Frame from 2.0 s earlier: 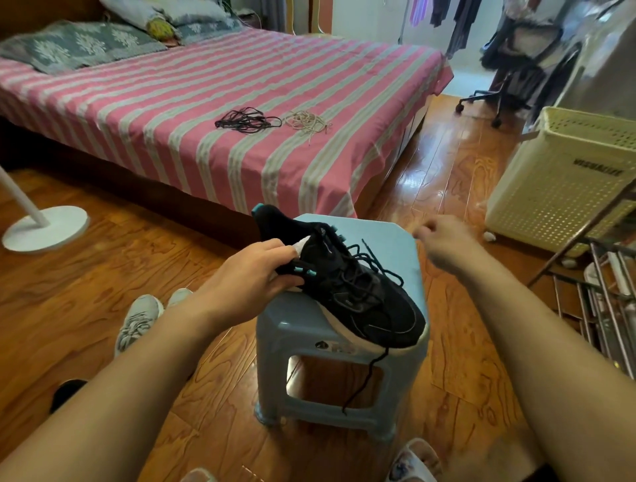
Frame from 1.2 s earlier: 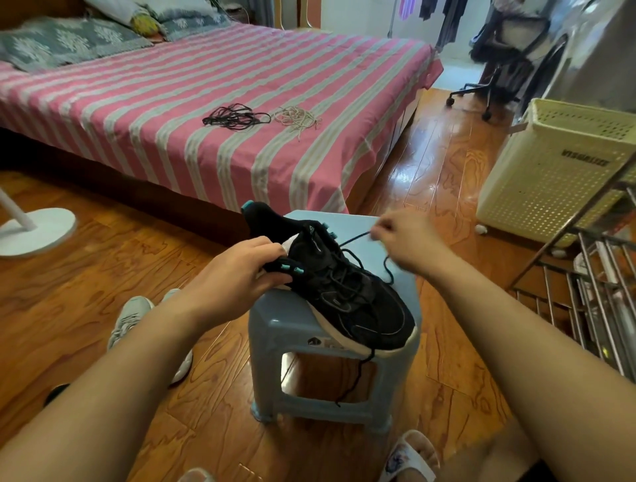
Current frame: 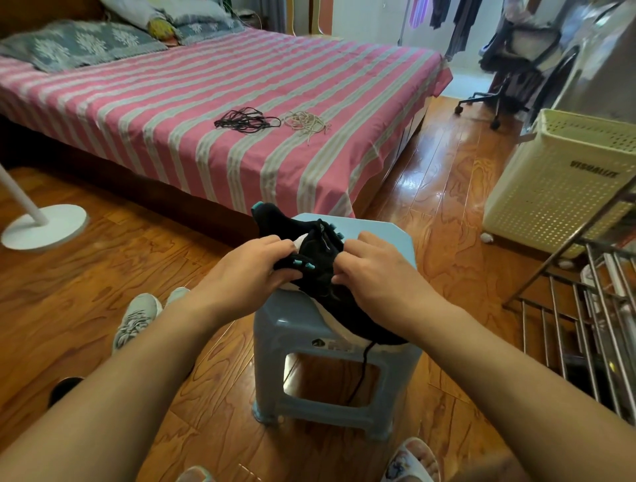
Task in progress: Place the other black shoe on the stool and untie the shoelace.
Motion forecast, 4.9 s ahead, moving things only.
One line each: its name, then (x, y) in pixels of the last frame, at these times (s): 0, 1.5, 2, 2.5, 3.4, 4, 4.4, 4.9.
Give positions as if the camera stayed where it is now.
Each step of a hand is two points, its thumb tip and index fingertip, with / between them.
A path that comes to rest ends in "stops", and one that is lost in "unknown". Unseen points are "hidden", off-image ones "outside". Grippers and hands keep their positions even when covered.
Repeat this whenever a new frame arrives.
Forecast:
black sneaker with teal accents: (318, 268) (313, 259) (315, 265) (340, 269) (335, 286) (343, 278) stops
black shoelace: (362, 366) (406, 264) (359, 344) (370, 265) (342, 311) (348, 284) (341, 305) (337, 293)
left hand: (300, 271)/(298, 265) (299, 264)/(295, 258) (299, 264)/(294, 255) (310, 260)/(305, 242) (293, 267)/(295, 261) (296, 270)/(298, 269) stops
right hand: (332, 277)/(342, 277) (337, 277)/(342, 275) (334, 273)/(347, 254) (411, 250)/(418, 256) (348, 266)/(363, 276) (378, 245)/(376, 245) (346, 247)/(339, 243) (353, 251)/(347, 249)

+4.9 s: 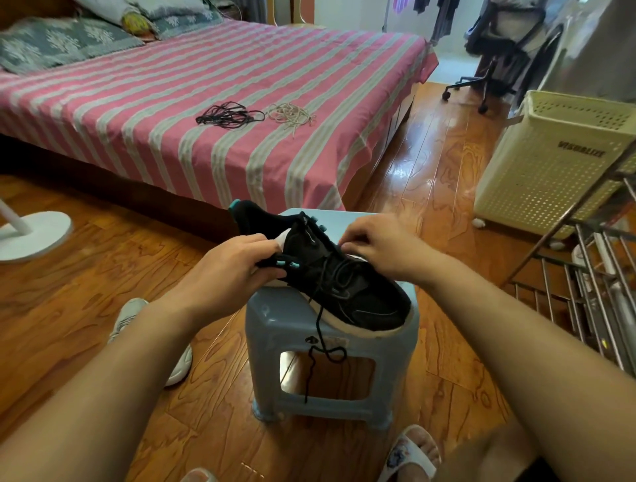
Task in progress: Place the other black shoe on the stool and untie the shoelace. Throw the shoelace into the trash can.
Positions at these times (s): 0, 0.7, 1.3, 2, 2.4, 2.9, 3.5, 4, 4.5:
black sneaker with teal accents: (330, 275) (320, 272) (309, 253) (309, 259) (308, 260) (306, 258) (313, 253) (322, 236) (322, 236)
black shoelace: (328, 288) (326, 306) (338, 244) (379, 252) (422, 262) (319, 262) (471, 281) (364, 252) outside
left hand: (283, 270)/(285, 268) (285, 265)/(281, 265) (273, 250)/(274, 231) (267, 258)/(264, 256) (266, 258)/(265, 255) (269, 260)/(270, 251) (284, 248)/(278, 242) (385, 283)/(374, 243) unknown
right hand: (342, 244)/(336, 243) (351, 288)/(343, 282) (369, 244)/(369, 238) (388, 255)/(388, 255) (481, 277)/(482, 257) (344, 278)/(352, 236) (473, 252)/(470, 270) (352, 173)/(346, 209) outside

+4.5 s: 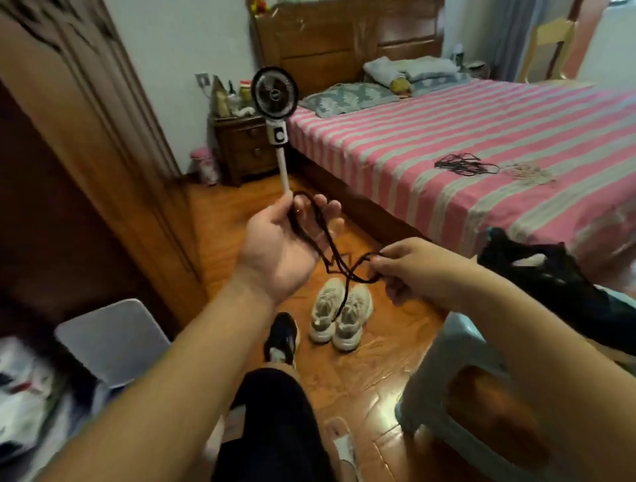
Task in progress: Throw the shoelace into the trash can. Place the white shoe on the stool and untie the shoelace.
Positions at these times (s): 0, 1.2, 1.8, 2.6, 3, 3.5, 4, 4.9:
black sneaker with teal accents: (556, 288) (556, 288) (533, 277) (251, 286) (254, 333) (274, 319) stops
black shoelace: (333, 253) (151, 429) hidden hidden hidden hidden hidden hidden
white sneaker: (353, 316) (353, 316) (353, 316) (353, 316) (344, 308) (357, 276) (531, 282) (574, 311)
white shoelace: (352, 310) (352, 310) (352, 310) (352, 310) (352, 310) (368, 267) (544, 253) (560, 288)
left hand: (293, 196)/(301, 207) (211, 344)/(210, 349) (471, 263)/(510, 250) (242, 324)/(235, 316) (256, 372)/(252, 366) (339, 302)/(330, 278) (477, 296)/(479, 250) (556, 264)/(542, 262)
right hand: (370, 261)/(371, 279) (291, 319)/(292, 327) (544, 292)/(560, 246) (318, 310)/(319, 293) (347, 336)/(345, 328) (348, 285)/(347, 285) (600, 248)/(588, 241) (594, 265)/(589, 274)

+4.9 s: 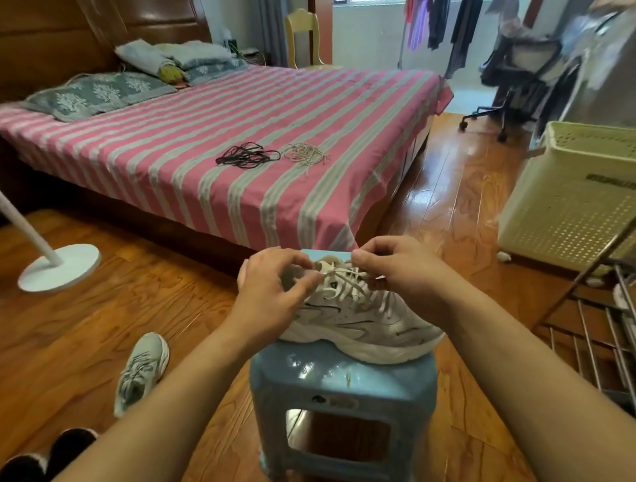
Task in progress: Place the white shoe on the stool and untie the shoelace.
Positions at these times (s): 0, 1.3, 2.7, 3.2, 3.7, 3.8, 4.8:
white sneaker: (353, 313) (354, 329) (354, 350) (342, 348) stops
white shoelace: (343, 279) (356, 287) (339, 299) (312, 292) (312, 287) (322, 285) (342, 314)
left hand: (320, 269)/(312, 267) (309, 309)/(304, 302) (326, 279)/(319, 281) (261, 262)/(254, 249) (292, 261)/(283, 237) (270, 271)/(265, 242) (308, 330)/(291, 316)
right hand: (352, 257)/(352, 268) (378, 243)/(370, 246) (340, 295)/(340, 282) (342, 300)/(340, 287) (304, 273)/(304, 272) (334, 237)/(335, 244) (325, 307)/(322, 281)

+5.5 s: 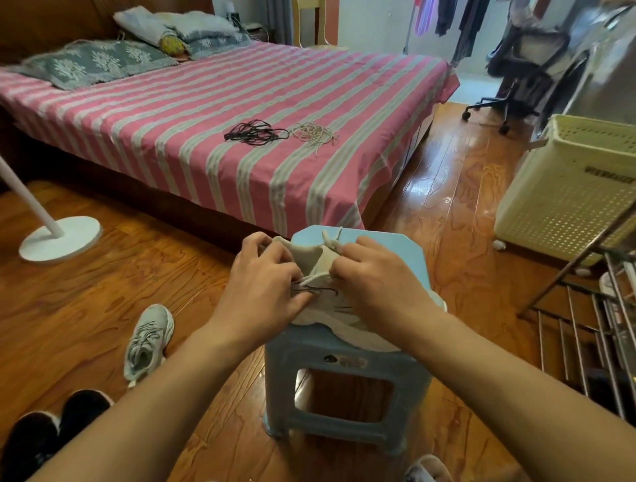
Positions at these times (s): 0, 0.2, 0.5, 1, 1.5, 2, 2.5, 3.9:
white sneaker: (333, 298) (351, 296) (356, 297) (355, 299) (366, 287) (368, 281) (368, 284) (349, 276)
white shoelace: (333, 244) (363, 267) (371, 275) (351, 265) (373, 261) (376, 257) (376, 259) (359, 258)
left hand: (317, 293)/(302, 283) (317, 290)/(302, 279) (316, 294)/(311, 273) (327, 287)/(308, 281) (331, 273)/(314, 269) (335, 274)/(318, 271) (334, 277)/(317, 275) (322, 276)/(308, 271)
right hand: (332, 278)/(337, 276) (398, 238)/(406, 247) (436, 267)/(450, 292) (341, 244)/(351, 255) (369, 225)/(370, 244) (417, 201)/(410, 217) (396, 217)/(388, 221) (347, 227)/(348, 244)

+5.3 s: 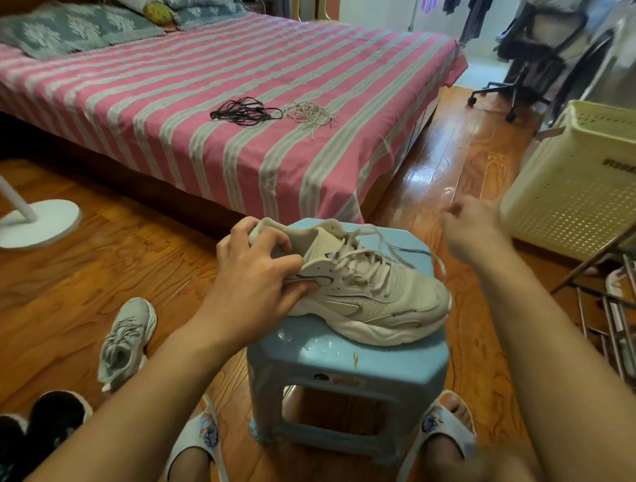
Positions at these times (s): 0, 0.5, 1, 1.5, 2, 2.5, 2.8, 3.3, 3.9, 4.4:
white sneaker: (353, 288) (355, 291) (334, 286) (331, 281) (326, 280) (347, 280) (332, 278) (336, 269) (325, 256) (324, 261)
white shoelace: (370, 258) (372, 263) (350, 272) (345, 262) (342, 261) (371, 256) (352, 254) (356, 248) (350, 264) (363, 291)
left hand: (315, 280)/(297, 278) (313, 283)/(297, 278) (318, 280)/(297, 280) (313, 278)/(292, 280) (317, 278)/(296, 280) (318, 277)/(298, 278) (316, 279)/(299, 276) (293, 277)/(280, 269) (298, 274)/(276, 273) (306, 273)/(285, 277)
right hand: (449, 212)/(450, 210) (452, 203)/(446, 207) (344, 256)/(346, 260) (338, 252)/(346, 261) (330, 263)/(346, 257) (396, 248)/(401, 238) (340, 259)/(359, 265) (449, 245)/(462, 266) (330, 304)/(342, 317) (361, 246)/(362, 244)

